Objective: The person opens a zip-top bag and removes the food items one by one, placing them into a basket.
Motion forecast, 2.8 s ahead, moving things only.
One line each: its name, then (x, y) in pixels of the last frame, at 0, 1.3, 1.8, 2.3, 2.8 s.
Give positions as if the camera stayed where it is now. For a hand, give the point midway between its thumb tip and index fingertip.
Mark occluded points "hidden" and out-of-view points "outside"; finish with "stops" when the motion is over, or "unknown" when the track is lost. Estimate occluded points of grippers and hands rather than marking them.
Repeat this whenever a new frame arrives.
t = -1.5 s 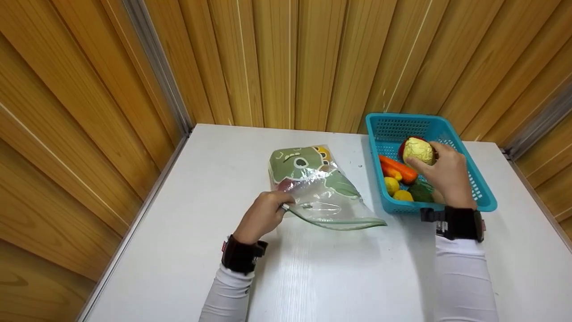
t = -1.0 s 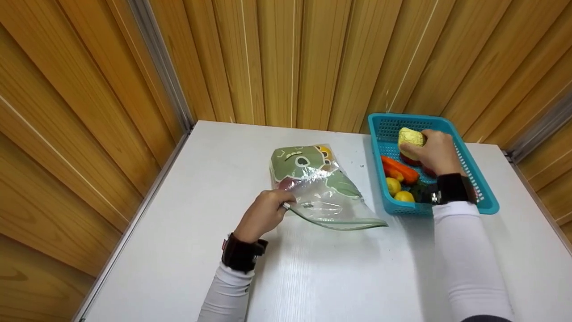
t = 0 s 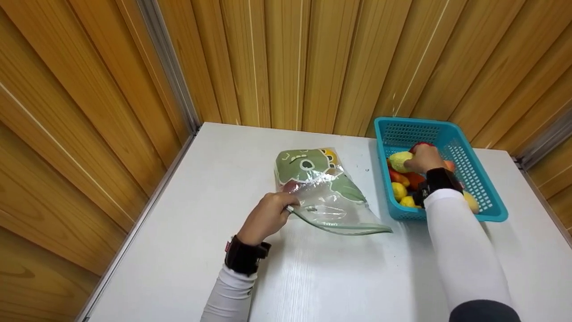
right hand: (412, 163) (400, 154) (376, 192) (354, 225) (347, 249)

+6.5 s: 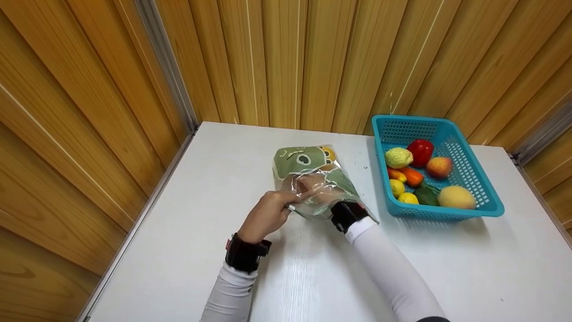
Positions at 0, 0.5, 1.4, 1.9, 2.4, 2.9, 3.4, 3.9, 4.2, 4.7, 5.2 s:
pinkish-red peach: hidden hidden (337, 211) (340, 219) (350, 212) (378, 201) (404, 183) (407, 187) (404, 191) stops

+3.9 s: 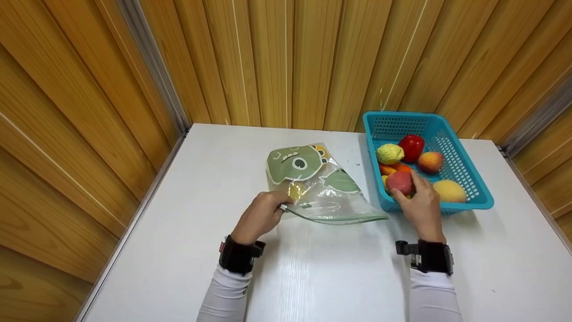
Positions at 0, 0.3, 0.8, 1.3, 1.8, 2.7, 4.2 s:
right hand: (408, 183) (408, 184) (406, 180) (377, 198) (350, 230) (335, 228) (294, 193)

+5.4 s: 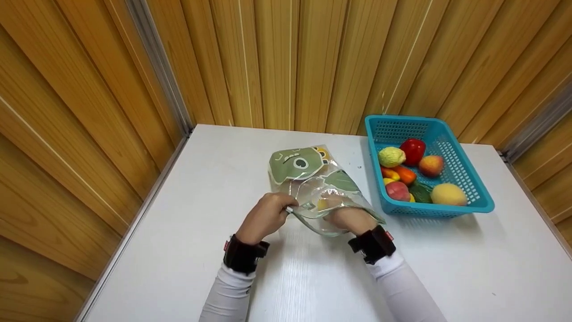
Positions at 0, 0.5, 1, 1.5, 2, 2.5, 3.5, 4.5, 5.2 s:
yellow lemon: hidden (336, 215) (340, 220) (352, 221) (373, 214) (411, 195) (424, 188) (421, 195) (421, 195)

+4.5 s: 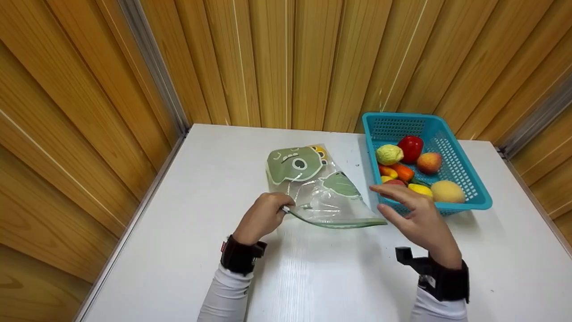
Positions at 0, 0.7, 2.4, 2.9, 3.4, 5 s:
clear zip-top bag with green cartoon print: (314, 185) (314, 186) (310, 181) (306, 177) (305, 175) (323, 183)
right hand: (379, 201) (341, 238) unknown

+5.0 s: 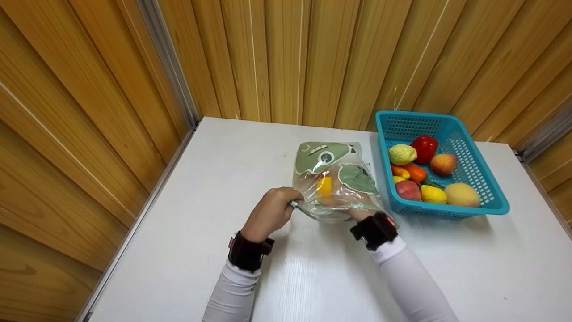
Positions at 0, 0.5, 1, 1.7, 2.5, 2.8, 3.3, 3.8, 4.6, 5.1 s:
clear zip-top bag with green cartoon print: (333, 181) (344, 189) (347, 190) (343, 184) (333, 176) stops
large orange: hidden (338, 197) (338, 207) (337, 222) (379, 205) (399, 193) (434, 181) (440, 175) (439, 168) (435, 172)

